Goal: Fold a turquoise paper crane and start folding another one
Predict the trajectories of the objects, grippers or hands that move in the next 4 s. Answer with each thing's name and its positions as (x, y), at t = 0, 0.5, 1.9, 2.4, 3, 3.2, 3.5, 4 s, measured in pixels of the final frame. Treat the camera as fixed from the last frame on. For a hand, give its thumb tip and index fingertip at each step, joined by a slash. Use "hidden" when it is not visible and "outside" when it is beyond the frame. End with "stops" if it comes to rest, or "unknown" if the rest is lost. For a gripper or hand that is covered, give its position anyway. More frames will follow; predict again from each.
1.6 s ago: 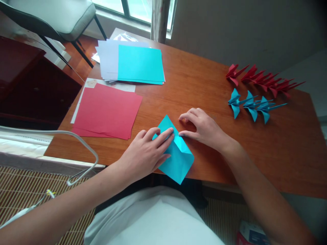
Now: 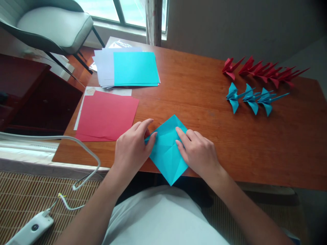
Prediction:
creased turquoise origami sheet: (172, 148) (171, 148) (179, 147) stops
left hand: (154, 132)/(152, 122) (149, 128)/(149, 132) (162, 147)/(174, 132) (170, 155)/(179, 137) (179, 163)/(182, 140) stops
right hand: (178, 141)/(177, 128) (176, 140)/(175, 126) (183, 132)/(183, 120) (184, 133)/(183, 116) stops

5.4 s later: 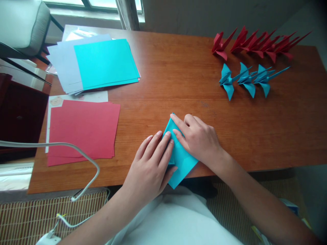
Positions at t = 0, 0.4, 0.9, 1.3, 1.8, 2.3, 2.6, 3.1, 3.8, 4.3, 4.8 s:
right hand: (175, 130)/(172, 115) (175, 130)/(171, 115) (166, 129)/(168, 117) (165, 129)/(167, 118) (182, 93)/(187, 92) (163, 131)/(167, 116) (169, 117)/(173, 107) (173, 105)/(174, 103) (170, 119)/(172, 108) (165, 131)/(163, 106) (167, 129)/(162, 105)

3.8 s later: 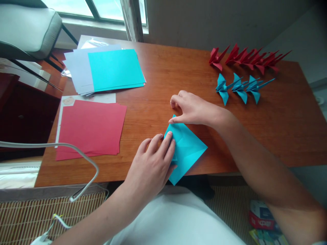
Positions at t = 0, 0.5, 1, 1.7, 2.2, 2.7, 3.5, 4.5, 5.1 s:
left hand: (175, 162)/(174, 143) (177, 163)/(175, 140) (175, 162)/(175, 140) (175, 156)/(176, 137) (156, 140)/(159, 127) (151, 136)/(152, 140) (154, 146)/(163, 134) (154, 141)/(151, 122) (152, 143)/(154, 130)
right hand: (172, 120)/(173, 110) (167, 131)/(165, 108) (168, 130)/(164, 107) (176, 102)/(177, 100) (194, 130)/(193, 124) (200, 137)/(197, 142) (196, 138)/(195, 142) (201, 137)/(203, 129) (204, 137)/(208, 127)

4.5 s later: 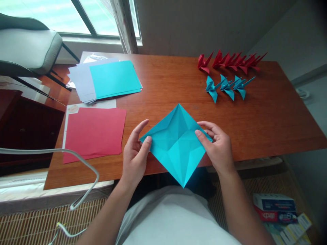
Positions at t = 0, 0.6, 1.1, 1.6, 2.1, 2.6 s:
left hand: (152, 137)/(149, 121) (151, 139)/(152, 128) (148, 138)/(149, 129) (150, 139)/(152, 130) (152, 139)/(155, 130) (152, 139)/(156, 132)
right hand: (195, 132)/(196, 125) (197, 131)/(200, 122) (215, 148)/(204, 124) (197, 163)/(193, 136) (191, 153)/(191, 131) (188, 154)/(190, 126)

